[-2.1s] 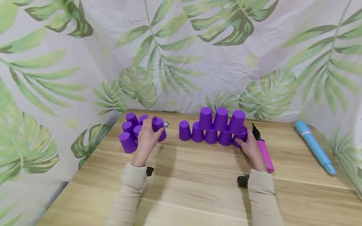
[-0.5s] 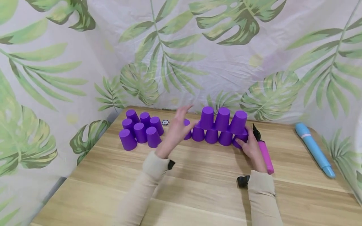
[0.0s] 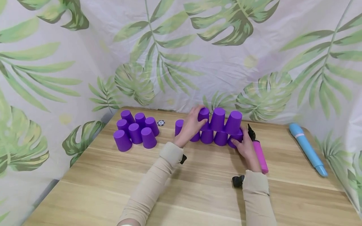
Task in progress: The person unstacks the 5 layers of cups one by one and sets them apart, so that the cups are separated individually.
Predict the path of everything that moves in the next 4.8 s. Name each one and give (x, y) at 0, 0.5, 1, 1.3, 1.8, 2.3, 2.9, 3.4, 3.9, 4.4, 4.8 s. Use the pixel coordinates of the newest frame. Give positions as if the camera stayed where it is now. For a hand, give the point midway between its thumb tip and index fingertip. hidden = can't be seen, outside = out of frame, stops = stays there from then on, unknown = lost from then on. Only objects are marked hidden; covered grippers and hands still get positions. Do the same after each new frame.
purple cup: (203, 118) (178, 126) (137, 138) (133, 146) (136, 148) (137, 148) (137, 142) stops
purple cup: (218, 119) (218, 119) (218, 119) (218, 119) (218, 119) (218, 119) (218, 119) (219, 118) (214, 116) (170, 137) (153, 145)
left hand: (198, 113) (174, 120) (133, 132) (127, 139) (130, 141) (130, 138) (203, 114) (213, 112) (209, 111) (168, 130) (149, 138)

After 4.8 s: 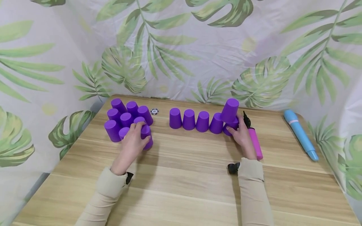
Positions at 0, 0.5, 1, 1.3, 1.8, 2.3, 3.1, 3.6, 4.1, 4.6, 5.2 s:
purple cup: (229, 110) (229, 110) (229, 110) (229, 110) (232, 108) (227, 109) (160, 127) (128, 136) (108, 140) (110, 147) (110, 144)
left hand: (142, 130) (139, 132) (189, 118) (220, 104) (226, 104) (222, 105) (156, 121) (123, 129) (102, 133) (103, 139) (102, 137)

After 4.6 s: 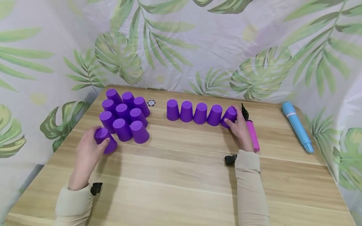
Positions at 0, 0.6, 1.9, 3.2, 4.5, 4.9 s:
purple cup: (173, 110) (173, 110) (174, 107) (138, 123) hidden (124, 143)
left hand: (98, 132) (97, 130) (174, 106) (136, 118) (137, 129) (183, 110)

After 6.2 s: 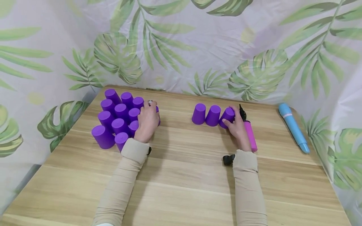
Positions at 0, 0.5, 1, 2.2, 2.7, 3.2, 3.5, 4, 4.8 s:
purple cup: (199, 114) (199, 114) (200, 114) (155, 127) stops
purple cup: (213, 116) (213, 116) (213, 116) (213, 116) (213, 116) (215, 114) (214, 115) (209, 120) (146, 144)
left hand: (151, 108) (173, 104) (198, 109) (152, 121) (167, 115) (210, 108) (210, 110) (204, 116) (140, 137)

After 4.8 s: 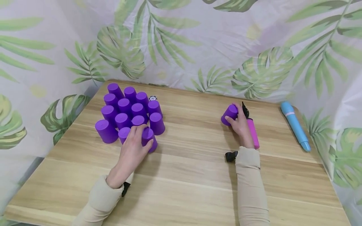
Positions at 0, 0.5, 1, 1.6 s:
purple cup: (230, 114) (230, 114) (203, 107) hidden
right hand: (223, 110) (222, 109) (196, 104) unknown

